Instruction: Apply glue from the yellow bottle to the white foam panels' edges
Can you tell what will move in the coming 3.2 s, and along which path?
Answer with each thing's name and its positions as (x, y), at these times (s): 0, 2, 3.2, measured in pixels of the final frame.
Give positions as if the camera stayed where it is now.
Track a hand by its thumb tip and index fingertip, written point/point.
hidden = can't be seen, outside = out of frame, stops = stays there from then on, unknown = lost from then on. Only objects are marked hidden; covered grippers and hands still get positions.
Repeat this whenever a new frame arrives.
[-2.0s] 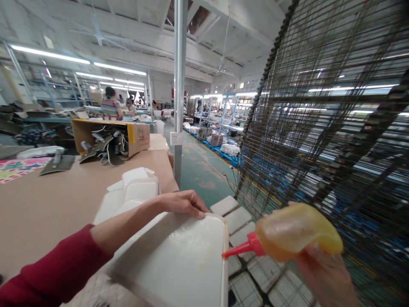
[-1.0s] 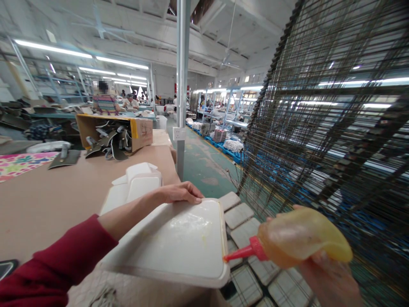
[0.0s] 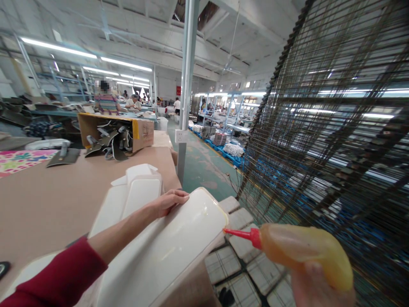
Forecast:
yellow glue bottle with red nozzle: (300, 249) (263, 243) (255, 255)
white foam panel: (165, 252) (168, 250) (175, 243)
left hand: (192, 200)/(193, 202) (190, 192)/(184, 194) (181, 188)/(180, 188)
right hand: (304, 257)/(316, 237) (264, 248)/(274, 231) (260, 261)/(264, 234)

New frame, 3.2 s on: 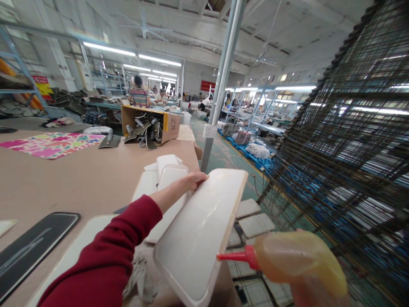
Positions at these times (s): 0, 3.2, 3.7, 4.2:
yellow glue bottle with red nozzle: (295, 258) hidden hidden (280, 251)
white foam panel: (203, 229) (217, 207) (214, 204) (211, 199)
left hand: (211, 179)/(210, 179) (175, 203)/(178, 198) (230, 188)/(233, 183) (230, 187)/(221, 183)

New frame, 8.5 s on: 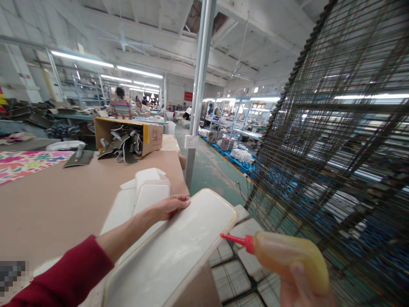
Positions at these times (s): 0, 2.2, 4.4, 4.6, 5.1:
yellow glue bottle with red nozzle: (288, 258) hidden (281, 250) (289, 250) (291, 232)
white foam panel: (174, 252) (181, 250) (194, 224) (198, 223) (209, 218)
left hand: (195, 204)/(189, 205) (194, 199)/(190, 199) (187, 183)/(181, 186) (193, 184)/(188, 187) (206, 188)/(202, 191)

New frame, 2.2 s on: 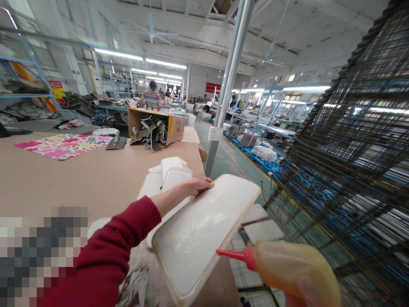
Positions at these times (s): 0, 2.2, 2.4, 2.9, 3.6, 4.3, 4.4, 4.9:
yellow glue bottle with red nozzle: hidden (313, 251) (323, 254) (332, 235) outside outside outside outside
white foam panel: (204, 230) (217, 210) (222, 210) (234, 206) (251, 221) (276, 240) (276, 241) (270, 237)
left hand: (218, 187)/(214, 187) (211, 171)/(206, 174) (218, 173)/(213, 175) (233, 178)/(227, 181) (256, 189)/(247, 193) (284, 206)/(270, 207) (284, 206)/(270, 207) (277, 203)/(265, 203)

